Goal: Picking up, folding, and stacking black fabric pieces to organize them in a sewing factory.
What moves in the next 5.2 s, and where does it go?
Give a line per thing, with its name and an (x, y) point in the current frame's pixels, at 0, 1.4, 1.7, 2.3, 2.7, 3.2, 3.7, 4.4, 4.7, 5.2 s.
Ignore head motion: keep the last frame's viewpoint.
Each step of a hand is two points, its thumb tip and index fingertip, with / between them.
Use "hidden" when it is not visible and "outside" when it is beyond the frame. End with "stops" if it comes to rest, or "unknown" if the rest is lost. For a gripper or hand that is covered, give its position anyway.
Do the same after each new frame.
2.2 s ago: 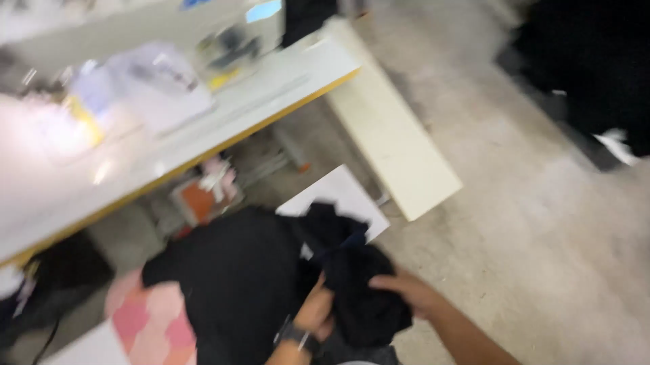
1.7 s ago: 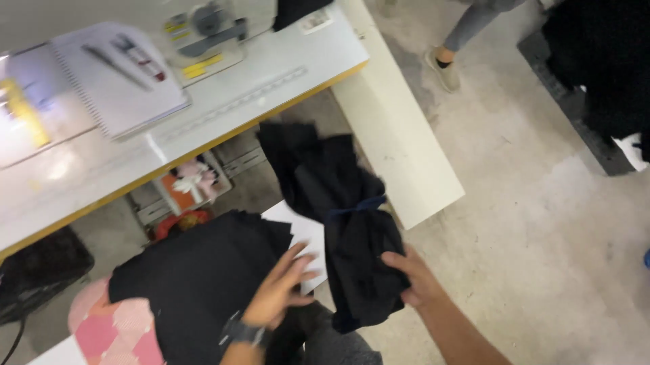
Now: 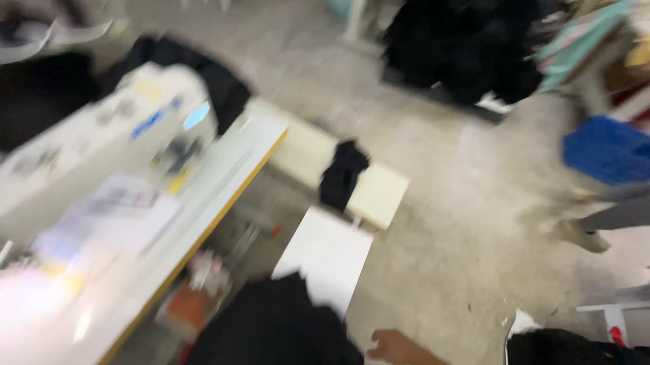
batch of black fabric panels: (272, 330) (278, 322) (284, 315) (248, 355) outside outside outside outside (230, 347) outside
right hand: (366, 348)/(372, 338) (336, 326)/(346, 325) (342, 325)/(345, 320) (351, 309)/(355, 299) (229, 345)/(228, 337) (210, 335)/(206, 334) (201, 348)/(197, 346) (213, 337)/(208, 333) (233, 307)/(229, 303) (201, 343)/(199, 338)

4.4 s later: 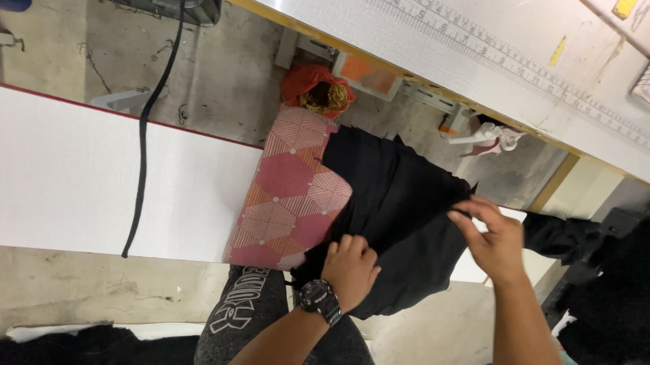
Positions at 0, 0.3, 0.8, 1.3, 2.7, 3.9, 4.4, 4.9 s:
batch of black fabric panels: (418, 255) (470, 272) (407, 243) (417, 245) (420, 227) (468, 281) (526, 352) (457, 348)
left hand: (376, 270)/(370, 260) (409, 326)/(399, 320) (366, 267)/(356, 268) (382, 259)/(369, 229) (374, 269)/(359, 259) (409, 308)/(405, 289) outside outside
right hand: (453, 217)/(457, 209) (507, 249)/(509, 240) (405, 162)/(408, 155) (397, 197)/(410, 159) (411, 169)/(402, 149) (527, 335)/(523, 318) outside unknown

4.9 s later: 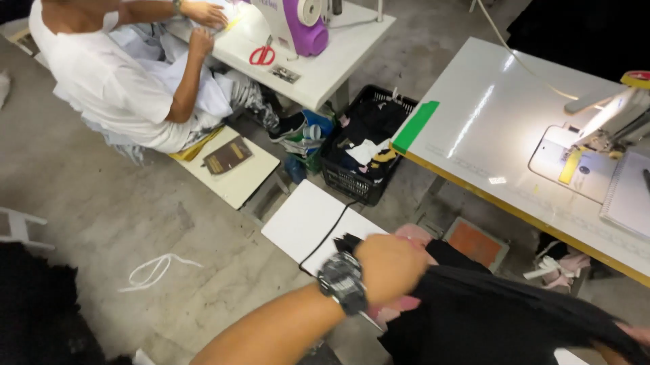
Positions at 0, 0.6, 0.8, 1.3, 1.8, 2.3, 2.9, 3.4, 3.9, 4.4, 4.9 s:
batch of black fabric panels: (508, 314) (364, 181) (349, 189) (363, 182) (380, 150) (363, 165) (363, 165) (363, 165) (363, 165) (363, 165) hidden
batch of black fabric panels: (478, 320) (478, 320) (478, 320) (478, 320) (478, 320) (478, 320) (478, 320) (469, 333) (472, 338) (481, 334) (484, 324)
left hand: (406, 273)/(407, 272) (291, 150)/(292, 149) (289, 152)/(293, 153) (329, 138)/(333, 137) (343, 140)/(348, 130) (351, 213)/(348, 204) (394, 285)/(393, 277) (430, 319)/(424, 298) (387, 343)/(387, 342) (417, 341)/(409, 330) (401, 348)/(395, 343)

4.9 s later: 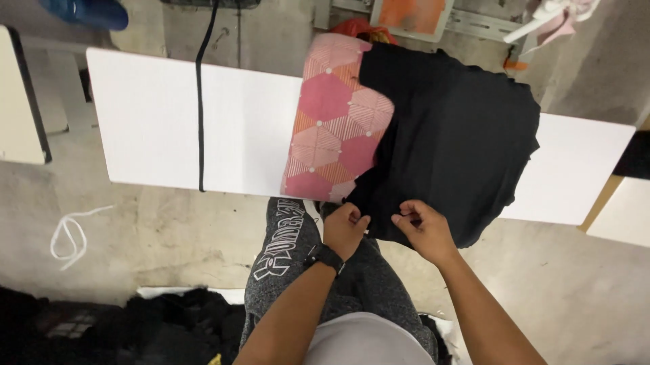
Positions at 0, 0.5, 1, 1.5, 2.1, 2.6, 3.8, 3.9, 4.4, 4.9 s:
batch of black fabric panels: (452, 142) (458, 136) (461, 130) (462, 126) (453, 128) (457, 160) (450, 148) (450, 153) (467, 129) (471, 126)
left hand: (367, 217)/(358, 216) (368, 228)/(368, 215) (384, 217)/(372, 210) (410, 239)/(408, 245) (404, 236)/(405, 220) (394, 217)/(393, 217) (392, 221)/(388, 222) (395, 222)/(391, 226) (429, 239)/(426, 220) (402, 213)/(393, 211)
right hand: (394, 219)/(401, 207) (397, 235)/(396, 231) (427, 235)/(427, 233) (437, 235)/(439, 240) (416, 235)/(412, 230) (394, 71)/(397, 56) (429, 38)/(436, 29) (419, 60)/(427, 58) (459, 204)/(476, 206) (437, 228)/(439, 218)

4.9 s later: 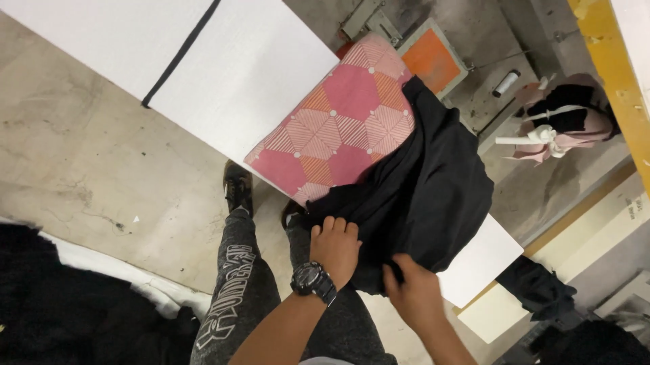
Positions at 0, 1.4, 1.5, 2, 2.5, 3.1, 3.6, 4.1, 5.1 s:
batch of black fabric panels: (437, 193) (434, 195) (436, 200) (433, 200) (435, 193) (439, 197) (442, 193) (452, 228) (413, 202)
left hand: (359, 242)/(352, 236) (369, 277)/(366, 279) (375, 291)/(378, 295) (352, 237)/(344, 234) (403, 302)/(406, 288) (341, 256)/(330, 257) (400, 302)/(404, 295) (376, 268)/(370, 257) (161, 185)/(254, 138)
right hand: (389, 271)/(395, 262) (387, 259)/(396, 278) (381, 254)/(395, 274) (388, 260)/(390, 270) (394, 251)/(394, 249) (399, 259)/(400, 252) (392, 259)/(396, 258) (467, 292)/(461, 278) (518, 340)/(502, 260)

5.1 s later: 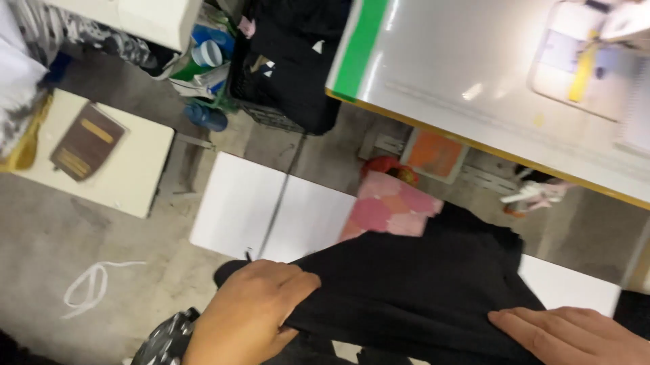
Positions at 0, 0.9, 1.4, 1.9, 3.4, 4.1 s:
batch of black fabric panels: (416, 294) (282, 142) (294, 67) (287, 97) stops
stack of black fabric panels: (441, 213) (441, 213) (441, 213) (441, 213) (504, 292) (545, 310)
left hand: (287, 330)/(308, 308) (229, 111)/(240, 100) (239, 66)/(246, 64) (272, 220)/(262, 210) (406, 312)/(404, 273) (460, 303)/(449, 288)
right hand: outside/(488, 319) (337, 155)/(325, 127) (338, 107)/(324, 85) (366, 199)/(371, 194) (499, 327)/(487, 326) (490, 353)/(504, 334)

